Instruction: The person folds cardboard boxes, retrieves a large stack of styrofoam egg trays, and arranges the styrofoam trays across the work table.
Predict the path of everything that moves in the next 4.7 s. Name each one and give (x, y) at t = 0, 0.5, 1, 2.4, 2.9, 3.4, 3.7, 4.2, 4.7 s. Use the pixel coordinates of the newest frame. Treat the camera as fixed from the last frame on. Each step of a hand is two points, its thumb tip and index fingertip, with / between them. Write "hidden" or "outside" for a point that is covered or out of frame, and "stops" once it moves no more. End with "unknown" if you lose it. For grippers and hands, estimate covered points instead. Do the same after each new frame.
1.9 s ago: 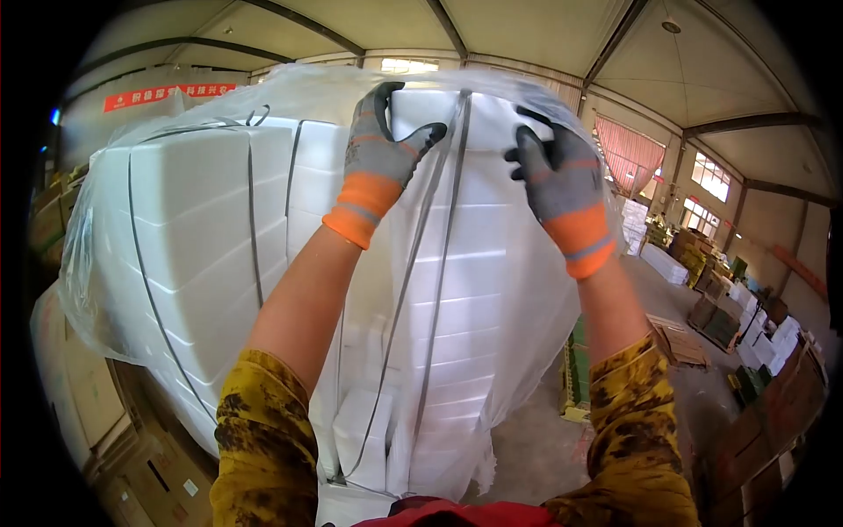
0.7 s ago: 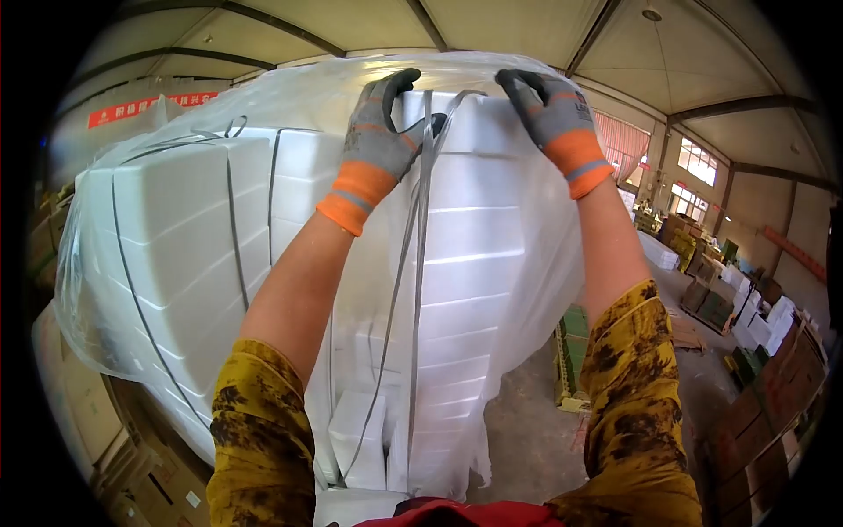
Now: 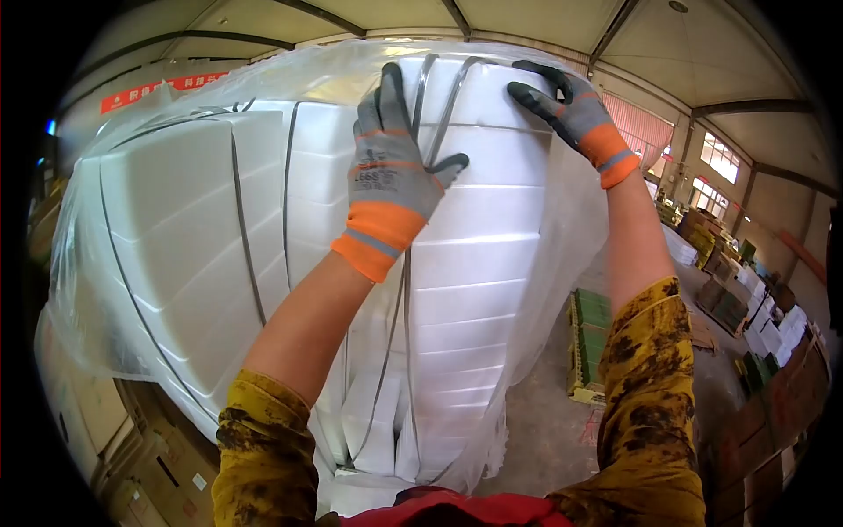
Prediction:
stack of white styrofoam egg trays: (472, 263) (458, 271) (449, 262) hidden (466, 307) (462, 313) (457, 260) (465, 300) (422, 370)
gray packing straps: (408, 257) (355, 223) (341, 212) (347, 362) stops
left hand: (459, 157)/(386, 73) (377, 125)/(374, 109) (335, 72)/(343, 70) unknown

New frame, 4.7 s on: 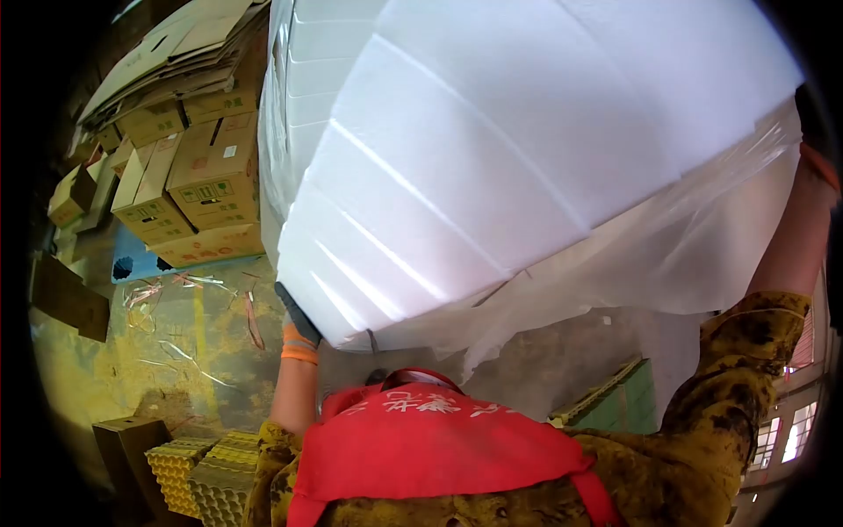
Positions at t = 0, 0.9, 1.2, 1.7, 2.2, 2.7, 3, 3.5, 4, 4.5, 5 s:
stack of white styrofoam egg trays: (487, 178) (99, 254) (63, 299) hidden hidden (67, 254) (58, 287) hidden hidden hidden hidden
left hand: (274, 285)/(309, 271) (178, 393)/(208, 367) (161, 437)/(184, 412) (157, 480)/(170, 454) unknown

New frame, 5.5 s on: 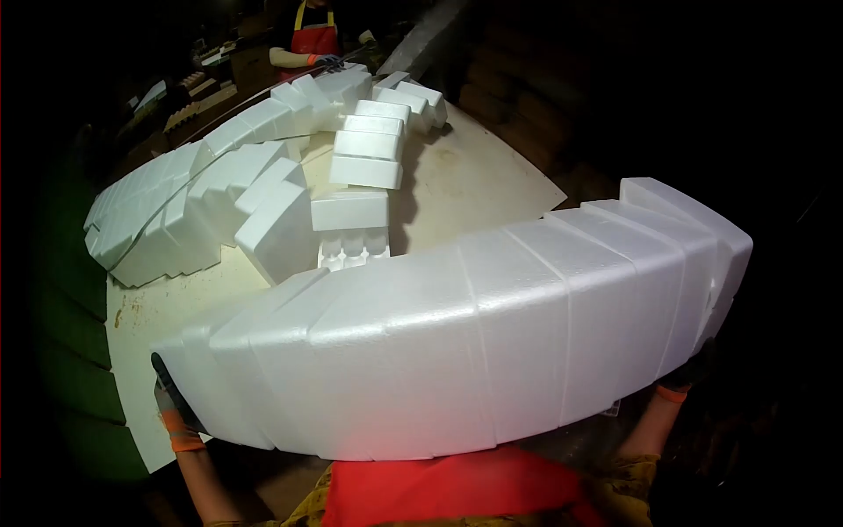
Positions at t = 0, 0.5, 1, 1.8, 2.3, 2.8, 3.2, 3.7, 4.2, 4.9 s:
stack of white styrofoam egg trays: (454, 343) (517, 259) (561, 225) (418, 200) (433, 173) (437, 162) stops
white styrofoam egg tray: hidden hidden hidden hidden hidden (489, 152) (480, 152) (454, 119) stops
white styrofoam egg tray: hidden hidden hidden hidden hidden (467, 150) (460, 145) (470, 139) (503, 168) (489, 143)
white styrofoam egg tray: hidden hidden hidden hidden hidden (467, 142) (467, 142) (478, 139) (484, 141) (516, 170)
left hand: (152, 355)/(179, 355) (276, 342)/(295, 342) (454, 315)/(445, 324) (270, 336)/(258, 341) (293, 312)/(277, 330) (406, 197)/(382, 210) (508, 147)/(484, 128) (510, 139)/(490, 124) (511, 143)/(494, 122) (538, 171)/(512, 157)

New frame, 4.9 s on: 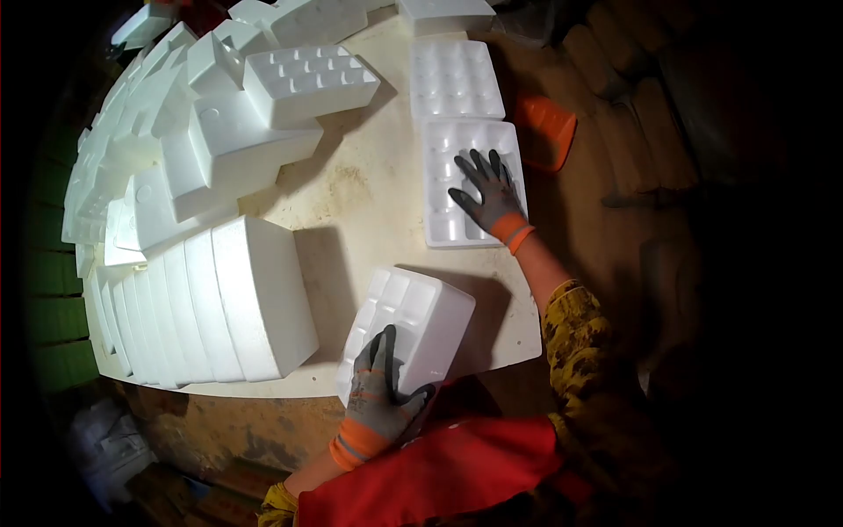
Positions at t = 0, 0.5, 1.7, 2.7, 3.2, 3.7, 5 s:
white styrofoam egg tray: (406, 336) (497, 332) (500, 303) stops
white styrofoam egg tray: (311, 83) (311, 83) (307, 72) (364, 80) (370, 62) stops
white styrofoam egg tray: (250, 138) (250, 138) (250, 138) (250, 138) (238, 78) (410, 238) (370, 202)
left hand: (423, 392)/(385, 327) (540, 366)/(513, 320) (349, 148)/(323, 103) (405, 106)/(401, 111) (254, 51)/(220, 23) (395, 316)/(398, 325) (394, 268)/(406, 238)
right hand: (452, 196)/(459, 159) (496, 293)/(494, 242) (453, 151)/(447, 115) stops

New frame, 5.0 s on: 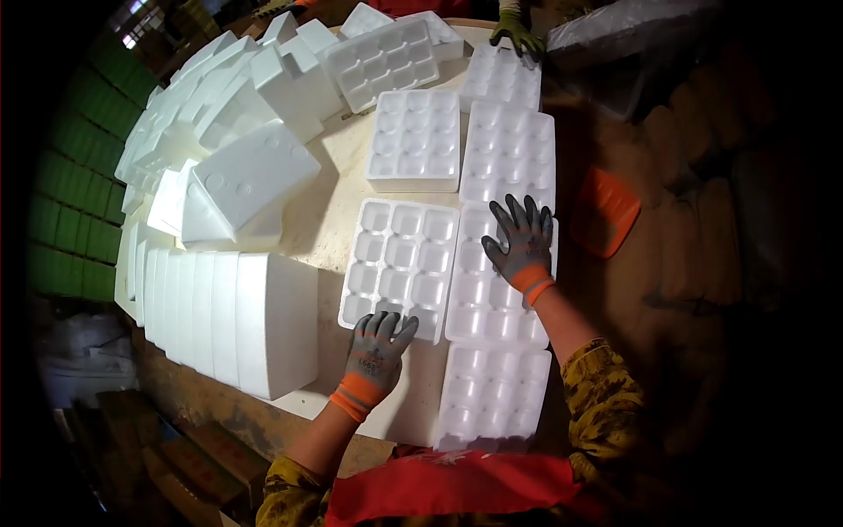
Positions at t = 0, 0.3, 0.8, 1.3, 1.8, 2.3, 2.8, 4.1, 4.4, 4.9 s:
white styrofoam egg tray: (279, 324) (279, 324) (279, 324) (279, 324) (279, 324) (264, 324) (305, 383) (383, 388) stops
left hand: (395, 347)/(414, 324) (429, 204)/(420, 173) (452, 202)/(446, 194) (469, 199)/(465, 171) (453, 192)/(447, 163) (261, 357)/(214, 340) (324, 433)/(300, 423) (450, 427)/(430, 396) (445, 424)/(430, 398) (441, 422)/(430, 396)
right hand: (488, 241)/(495, 205) (488, 241)/(496, 204) (486, 239)/(499, 203) (483, 238)/(496, 204) (458, 222)/(460, 188) stops

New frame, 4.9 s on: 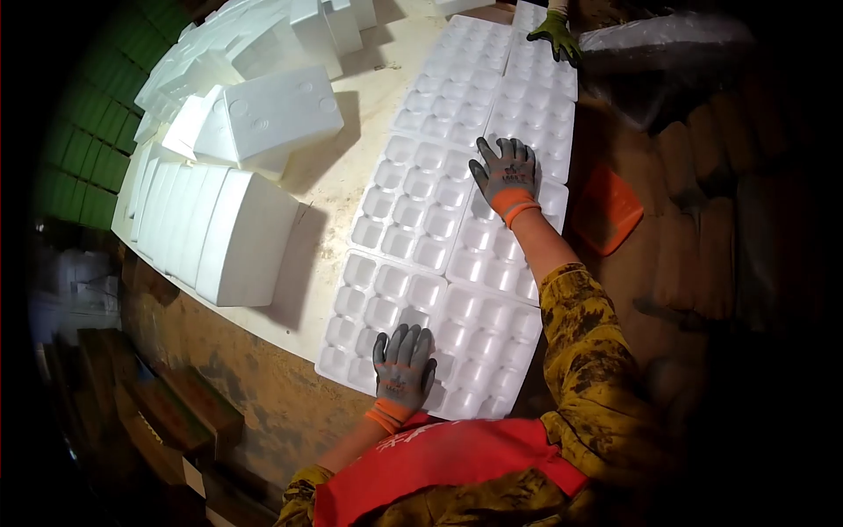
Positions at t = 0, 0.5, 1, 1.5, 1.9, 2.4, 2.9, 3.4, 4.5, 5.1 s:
white styrofoam egg tray: (282, 113) (282, 113) (282, 113) (282, 113) (282, 113) (282, 113) (282, 113) (282, 113) (354, 72) (335, 66)
white styrofoam egg tray: (215, 134) (215, 134) (215, 134) (215, 134) (215, 134) (215, 134) (215, 134) (215, 134) (215, 134) (261, 133)
left hand: (431, 365)/(425, 332) (430, 364)/(422, 333) (423, 381)/(408, 345) (404, 405)/(376, 361) (406, 404)/(380, 359) (437, 384)/(413, 337) (439, 381)/(418, 339) (362, 294)/(351, 255) (349, 126)/(350, 97) (336, 172)/(313, 131)
right hand: (473, 166)/(483, 141) (428, 257)/(427, 213) (423, 261)/(420, 226) (428, 257)/(422, 224) (399, 325)/(387, 287) (408, 313)/(397, 283) (446, 205)/(453, 163) (442, 155)/(448, 126) stops

